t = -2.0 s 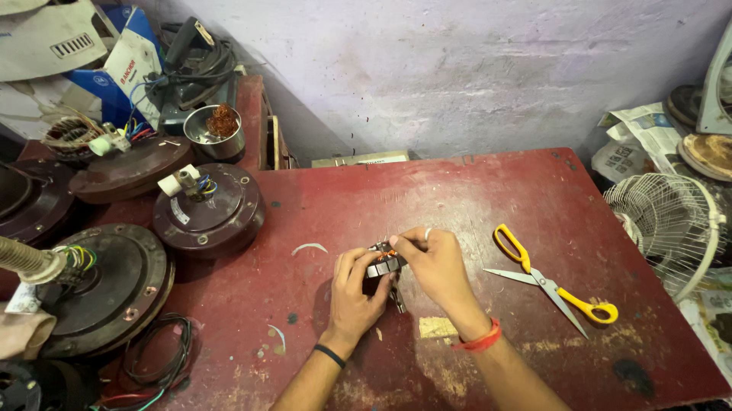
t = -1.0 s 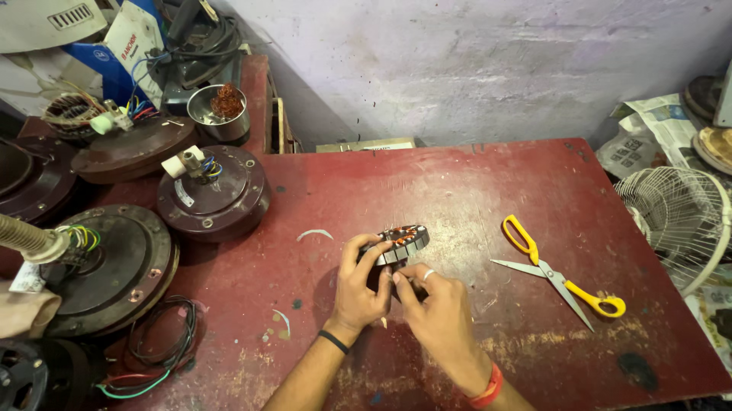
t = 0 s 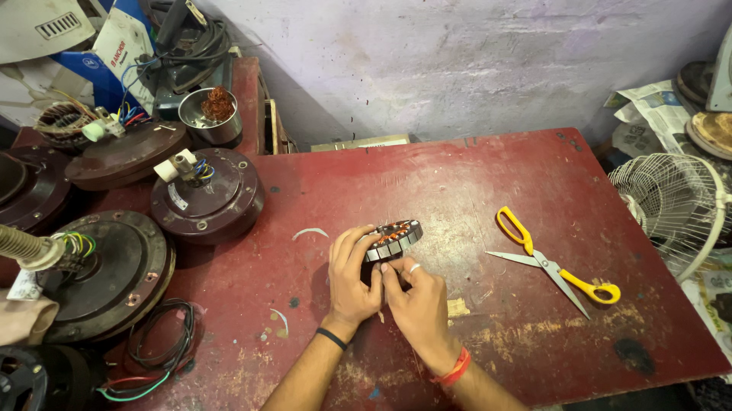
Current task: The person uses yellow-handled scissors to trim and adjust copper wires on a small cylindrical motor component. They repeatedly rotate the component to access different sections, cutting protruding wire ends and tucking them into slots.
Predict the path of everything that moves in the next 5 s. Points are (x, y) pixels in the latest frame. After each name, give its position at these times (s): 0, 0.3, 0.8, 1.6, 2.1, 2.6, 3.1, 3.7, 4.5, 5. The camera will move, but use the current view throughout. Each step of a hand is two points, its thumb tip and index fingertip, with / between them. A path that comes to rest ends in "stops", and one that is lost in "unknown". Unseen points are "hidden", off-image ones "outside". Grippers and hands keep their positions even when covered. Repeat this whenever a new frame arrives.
left hand: (377, 267)/(375, 236) (382, 263)/(375, 237) (390, 256)/(377, 236) (392, 251)/(383, 231) (395, 252)/(382, 233) (398, 253)/(383, 234) (400, 252)/(384, 235) (391, 259)/(389, 220) (386, 262)/(386, 233) (402, 258)/(389, 231)
right hand: (386, 265)/(388, 269) (394, 277)/(394, 278) (404, 313)/(406, 311) (396, 281)/(399, 285) (424, 246)/(423, 249) (415, 222)/(411, 223) (382, 201)/(385, 198) (396, 258)/(397, 245) (401, 272)/(400, 271) (415, 322)/(416, 318)

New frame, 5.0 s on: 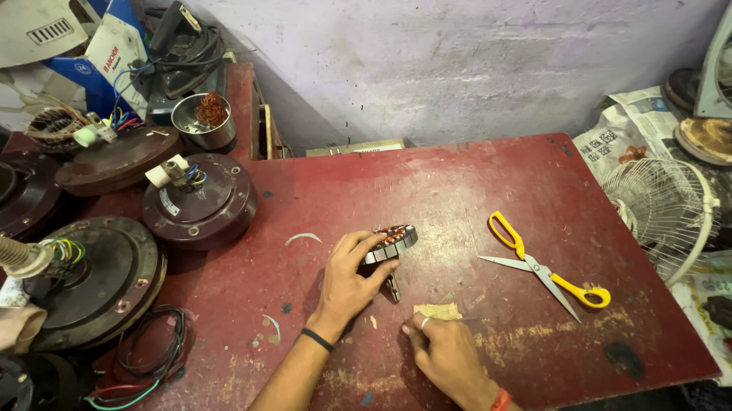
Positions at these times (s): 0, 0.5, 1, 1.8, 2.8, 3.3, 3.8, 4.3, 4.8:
small motor stator with copper windings and shaft: (388, 247) (375, 209) (381, 211) (384, 205) (377, 202) (379, 207) (380, 207) (380, 205) (385, 226)
yellow-handled scissors: (535, 266) (535, 266) (524, 261) (448, 208) (433, 190) (406, 166) (429, 215) (414, 233) (483, 200)
left hand: (394, 264)/(382, 237) (374, 205)/(364, 195) (380, 212)/(379, 195) (383, 199)/(379, 189) (382, 200)/(381, 189) (382, 204)/(383, 193) (382, 204)/(382, 193) (380, 201)/(379, 191) (389, 230)/(383, 212)
right hand: (408, 328)/(409, 324) (456, 297)/(458, 287) (516, 264)/(528, 251) (447, 220)/(437, 209) (399, 195)/(398, 189) (391, 190)/(393, 184) (398, 210)/(394, 194) (396, 225)/(395, 214) (438, 213)/(437, 208)

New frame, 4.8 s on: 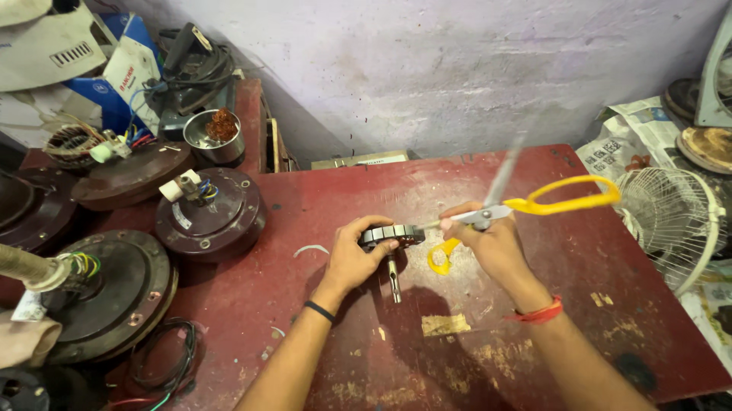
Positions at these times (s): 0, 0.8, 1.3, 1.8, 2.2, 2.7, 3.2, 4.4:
small motor stator with copper windings and shaft: (391, 239) (388, 262) (391, 264) (397, 264) (392, 264) (392, 221) (394, 212) (395, 224)
yellow-handled scissors: (488, 213) (436, 240) (418, 194) (387, 204) (395, 190) (466, 197) (432, 189) (496, 196)
left hand: (395, 242)/(389, 225) (399, 274)/(389, 253) (396, 271)/(385, 257) (399, 275)/(387, 257) (398, 276)/(377, 243) (398, 226)/(390, 211) (402, 213)/(392, 204) (402, 224)/(397, 208)
right hand: (444, 226)/(443, 220) (406, 255)/(408, 251) (404, 236)/(404, 234) (393, 242)/(399, 240) (388, 230)/(394, 232) (428, 215)/(427, 208) (410, 204)/(408, 198) (456, 213)/(459, 213)

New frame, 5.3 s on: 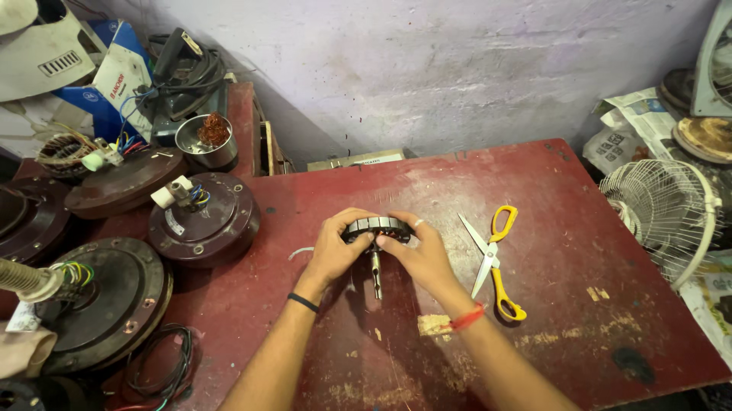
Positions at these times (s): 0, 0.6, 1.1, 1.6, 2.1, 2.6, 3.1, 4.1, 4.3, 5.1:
small motor stator with copper windings and shaft: (376, 231) (376, 227) (381, 243) (369, 265) (366, 262) (378, 260) (380, 260) (378, 259) (378, 261) (371, 260)
left hand: (370, 235)/(375, 222) (371, 235)/(375, 219) (377, 258)/(362, 228) (360, 293)/(342, 279) (375, 345)/(377, 348) (364, 293)/(369, 301) (381, 271)/(381, 291) (385, 277)/(381, 294) (385, 276)/(383, 283) (373, 275)/(383, 288)
right hand: (382, 239)/(389, 217) (381, 233)/(381, 221) (390, 252)/(389, 232) (389, 276)/(382, 252) (385, 298)/(364, 278) (392, 300)/(391, 287) (398, 284)/(398, 273) (403, 275)/(394, 258) (400, 277)/(396, 258) (390, 254)/(386, 249)

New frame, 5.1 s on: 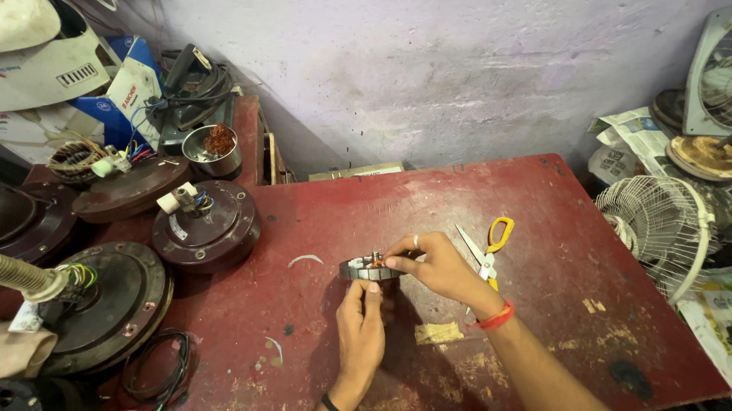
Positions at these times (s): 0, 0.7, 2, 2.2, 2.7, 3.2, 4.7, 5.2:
small motor stator with copper windings and shaft: (372, 269) (374, 269) (379, 269) (381, 268) (379, 269) (378, 269) (376, 270) (382, 239)
left hand: (373, 285)/(383, 298) (368, 285)/(381, 292) (393, 284)/(393, 287) (391, 281)/(395, 285) (384, 284)/(385, 287) (371, 291)/(379, 298) (360, 325)/(352, 295) (372, 240)/(374, 221)
right hand: (390, 264)/(386, 259) (384, 261)/(382, 257) (391, 261)/(389, 255) (395, 261)/(388, 254) (394, 258)/(387, 254) (392, 260)/(384, 256) (394, 289)/(387, 259) (470, 285)/(497, 274)

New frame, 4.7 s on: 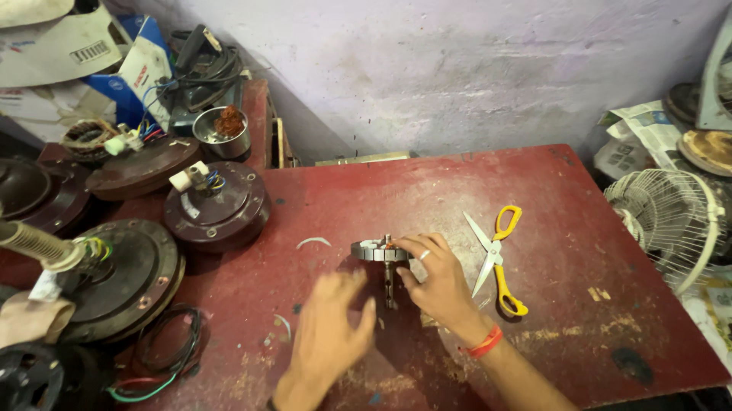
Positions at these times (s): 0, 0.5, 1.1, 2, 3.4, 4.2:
small motor stator with copper windings and shaft: (384, 251) (390, 222) (403, 221) (391, 251) stops
yellow-handled scissors: (493, 251) (493, 251) (495, 236) (423, 211) (489, 221) (491, 241)
left hand: (367, 305)/(360, 276) (380, 222)/(382, 204) (405, 222)/(401, 209) (395, 263)/(382, 245) (389, 259)/(387, 237) (397, 304)/(390, 287)
right hand: (401, 270)/(396, 241) (475, 270)/(502, 260) (473, 257)/(475, 257) (409, 232)/(408, 228) (468, 243)/(487, 238) (406, 271)/(399, 239)

